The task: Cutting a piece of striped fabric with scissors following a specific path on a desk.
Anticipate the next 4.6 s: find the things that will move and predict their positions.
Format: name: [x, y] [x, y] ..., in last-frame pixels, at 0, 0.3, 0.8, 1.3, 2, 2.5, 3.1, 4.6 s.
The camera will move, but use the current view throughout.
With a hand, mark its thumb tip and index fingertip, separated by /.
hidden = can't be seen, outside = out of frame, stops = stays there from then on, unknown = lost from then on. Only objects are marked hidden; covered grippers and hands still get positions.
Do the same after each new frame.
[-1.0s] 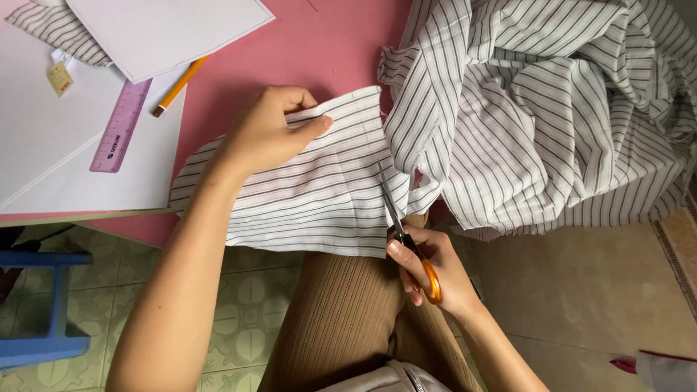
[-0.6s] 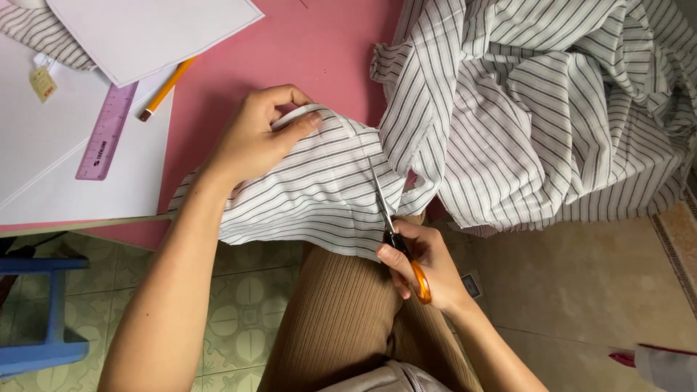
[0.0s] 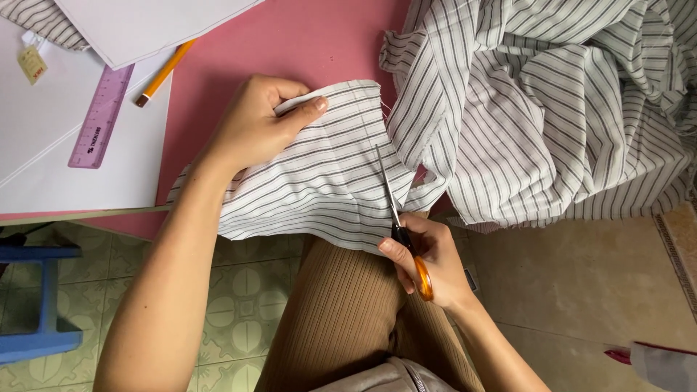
orange-handled scissors: [400, 230] [400, 229] [399, 228] [398, 228] [399, 228] [395, 215] [392, 211] [384, 192]
left hand: [320, 106]/[318, 125] [328, 103]/[303, 131] [327, 102]/[297, 130] [328, 102]/[310, 128] [326, 102]/[309, 129] [320, 111]/[315, 130] [317, 109]/[307, 131] [317, 113]/[307, 133]
right hand: [384, 237]/[388, 247] [378, 241]/[395, 250] [376, 240]/[392, 250] [375, 242]/[393, 250] [375, 242]/[399, 257] [376, 228]/[389, 246] [367, 226]/[386, 242] [358, 199]/[376, 219]

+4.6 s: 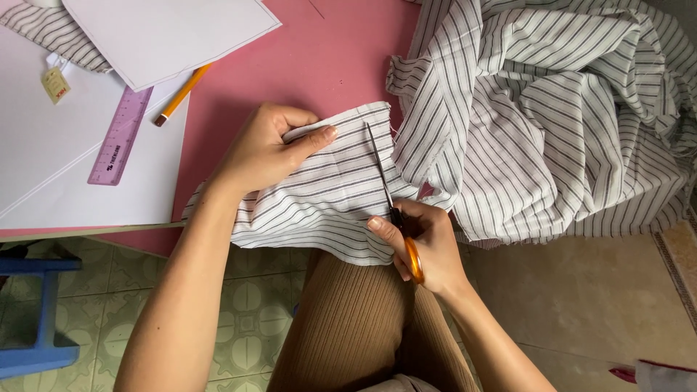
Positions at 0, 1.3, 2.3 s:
orange-handled scissors: [393, 211] [391, 210] [385, 199]
right hand: [368, 218]/[385, 237] [367, 219]/[381, 234] [354, 210]/[372, 222]

